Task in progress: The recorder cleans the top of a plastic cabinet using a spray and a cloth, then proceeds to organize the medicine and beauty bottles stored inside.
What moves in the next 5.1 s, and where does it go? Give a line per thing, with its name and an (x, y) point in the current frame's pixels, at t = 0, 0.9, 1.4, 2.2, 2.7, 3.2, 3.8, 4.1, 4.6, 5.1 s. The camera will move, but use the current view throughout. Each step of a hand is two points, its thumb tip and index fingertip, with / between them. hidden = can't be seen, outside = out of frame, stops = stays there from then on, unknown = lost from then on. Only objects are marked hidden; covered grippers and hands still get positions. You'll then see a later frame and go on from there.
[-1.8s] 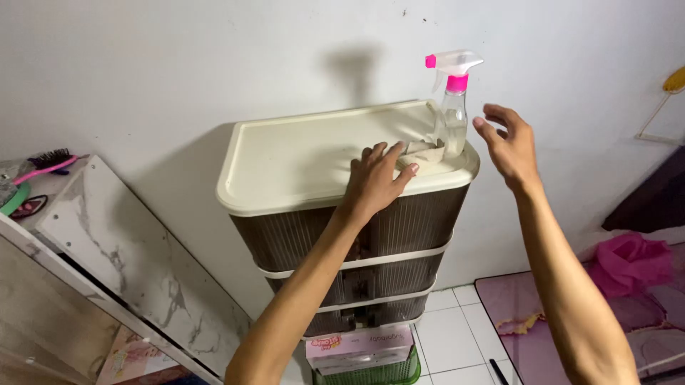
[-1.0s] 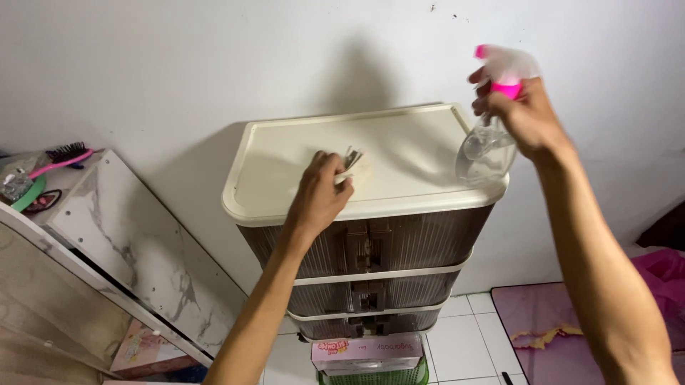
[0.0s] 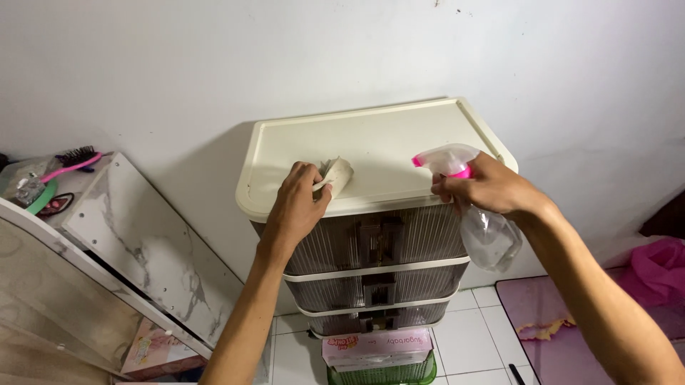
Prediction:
clear spray bottle with pink nozzle: (477, 210) (500, 159) (500, 174) (432, 162) (490, 97) (471, 94) (469, 91) (472, 92) stops
beige cleaning cloth: (337, 175) (307, 175) (315, 176) (320, 177) (336, 163) (360, 160) (387, 166) (387, 165) (391, 163) (449, 136)
left hand: (329, 185)/(316, 183) (301, 186)/(291, 185) (309, 186)/(298, 184) (312, 189)/(307, 181) (334, 175)/(328, 173) (362, 172)/(358, 167) (381, 174)/(381, 167) (380, 175)/(377, 169) (384, 171)/(384, 166) (380, 179)/(373, 158)
right hand: (440, 183)/(435, 185) (460, 127)/(462, 139) (461, 139)/(457, 143) (400, 129)/(399, 123) (488, 70)/(486, 43) (455, 67)/(454, 55) (451, 89)/(453, 76) (458, 97)/(456, 81) (505, 83)/(525, 73) (445, 158)/(448, 133)

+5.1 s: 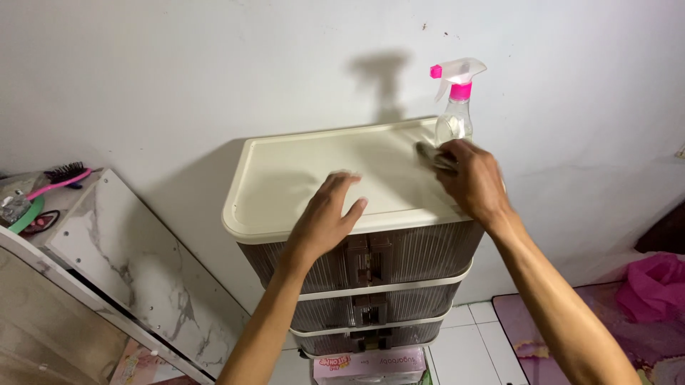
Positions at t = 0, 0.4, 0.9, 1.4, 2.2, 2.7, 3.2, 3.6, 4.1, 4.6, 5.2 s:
beige cleaning cloth: (435, 156) (425, 172) (327, 191) (405, 156) (353, 141) (327, 162) (317, 140) (321, 148) (273, 206) (422, 167) (361, 159)
left hand: (366, 199)/(359, 178) (345, 232)/(323, 210) (339, 235)/(322, 209) (318, 240)/(305, 216) (311, 239)/(294, 213) (306, 238)/(295, 217) (297, 240)/(281, 219) (293, 240)/(279, 221) (291, 240)/(276, 221) (308, 243)/(293, 220) (307, 247)/(290, 219)
right hand: (431, 177)/(435, 153) (436, 182)/(429, 179) (345, 200)/(331, 190) (416, 164)/(418, 164) (366, 147)/(359, 137) (335, 170)/(334, 169) (326, 142)/(328, 138) (319, 145)/(330, 156) (290, 208)/(281, 198) (435, 177)/(441, 179) (377, 160)/(369, 158)

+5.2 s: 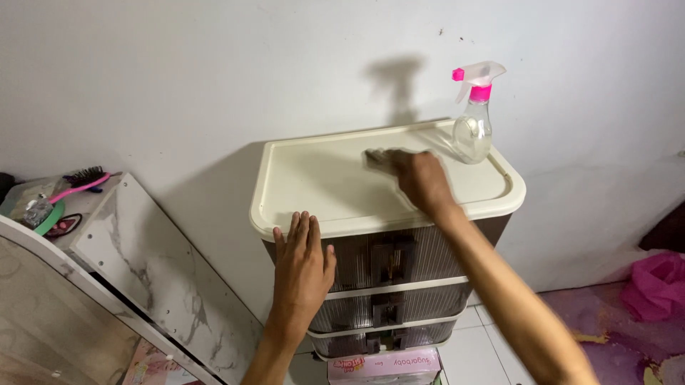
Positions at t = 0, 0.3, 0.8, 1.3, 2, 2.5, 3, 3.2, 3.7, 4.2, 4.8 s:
beige cleaning cloth: (380, 159) (431, 161) (458, 173) (288, 170) (298, 202) (271, 203) (301, 220) (306, 215) (275, 216) (367, 215) (297, 203)
left hand: (329, 247)/(311, 219) (331, 248)/(317, 219) (307, 261)/(278, 230) (305, 266)/(276, 231) (301, 268)/(275, 231) (300, 271)/(272, 228) (316, 245)/(273, 198) (292, 227)/(293, 202) (270, 235)/(267, 208) (368, 232)/(372, 210) (292, 222)/(289, 198)
right hand: (396, 160)/(388, 159) (438, 164)/(442, 168) (464, 180)/(468, 177) (303, 170)/(294, 172) (307, 199)/(297, 200) (289, 201)/(279, 204) (317, 222)/(300, 211) (332, 226)/(318, 202) (409, 232)/(416, 210) stops

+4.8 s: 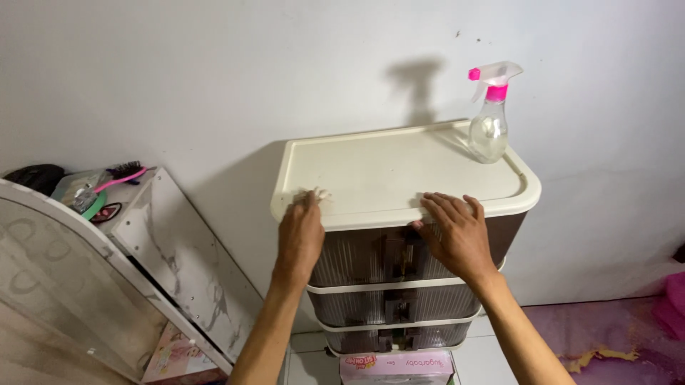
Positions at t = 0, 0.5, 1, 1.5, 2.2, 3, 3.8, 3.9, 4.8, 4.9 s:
beige cleaning cloth: (314, 196) (405, 196) (306, 165) (382, 194) (452, 192) (372, 203) (483, 143) (485, 146) (503, 143) (511, 149)
left hand: (308, 213)/(306, 190) (389, 208)/(394, 196) (300, 168)/(300, 168) (381, 210)/(383, 199) (456, 213)/(454, 194) (355, 222)/(362, 200) (480, 157)/(484, 158) (482, 160)/(488, 161) (491, 154)/(496, 153) (498, 163)/(505, 154)
right hand: (416, 225)/(424, 200) (414, 227)/(422, 201) (415, 227)/(422, 202) (425, 231)/(431, 203) (498, 217)/(531, 184) (494, 217)/(526, 184) (494, 219)/(519, 189) (493, 221)/(518, 189) (496, 220)/(525, 187) (496, 219)/(528, 189)

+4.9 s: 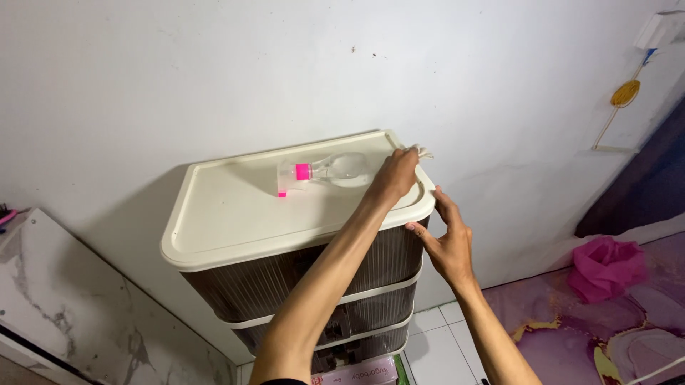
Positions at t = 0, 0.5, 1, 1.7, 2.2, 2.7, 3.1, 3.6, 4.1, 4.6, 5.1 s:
beige cleaning cloth: (418, 153) (439, 206) (439, 203) (359, 225) (403, 219) (376, 227) (421, 213) (306, 239) (403, 215) (247, 248) (233, 253)
left hand: (409, 168)/(414, 158) (419, 213)/(438, 204) (421, 213)/(434, 195) (344, 242)/(361, 224) (385, 232)/(398, 216) (362, 241)/(376, 223) (406, 225)/(418, 209) (286, 257)/(306, 240) (395, 234)/(401, 212) (232, 266)/(242, 251) (238, 269)/(236, 253)
right hand: (409, 224)/(432, 191) (417, 219)/(455, 198) (421, 222)/(450, 197) (420, 221)/(445, 202) (422, 222)/(444, 203) (421, 222)/(433, 196) (429, 224)/(432, 194) (423, 219)/(431, 196) (429, 216)/(437, 194) stops

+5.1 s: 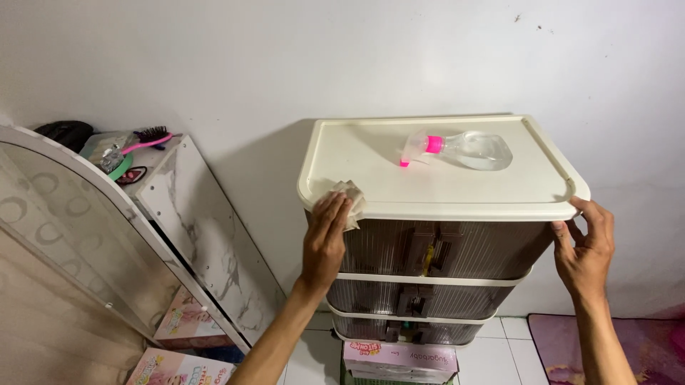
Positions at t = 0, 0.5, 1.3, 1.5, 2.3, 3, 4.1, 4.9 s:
beige cleaning cloth: (344, 201) (502, 285) (430, 267) (421, 283) (428, 290) (432, 304) (537, 239) (374, 203)
left hand: (343, 216)/(349, 201) (483, 278)/(497, 268) (416, 256)/(416, 259) (415, 259)/(416, 258) (420, 276)/(419, 268) (402, 304)/(416, 275) (353, 241)/(355, 214) (331, 237)/(337, 198)
right hand: (553, 220)/(571, 199) (549, 222)/(565, 198) (451, 275)/(450, 268) (433, 297)/(430, 286) (430, 282)/(443, 243) (446, 302)/(443, 290) (549, 244)/(552, 232) (385, 239)/(362, 214)

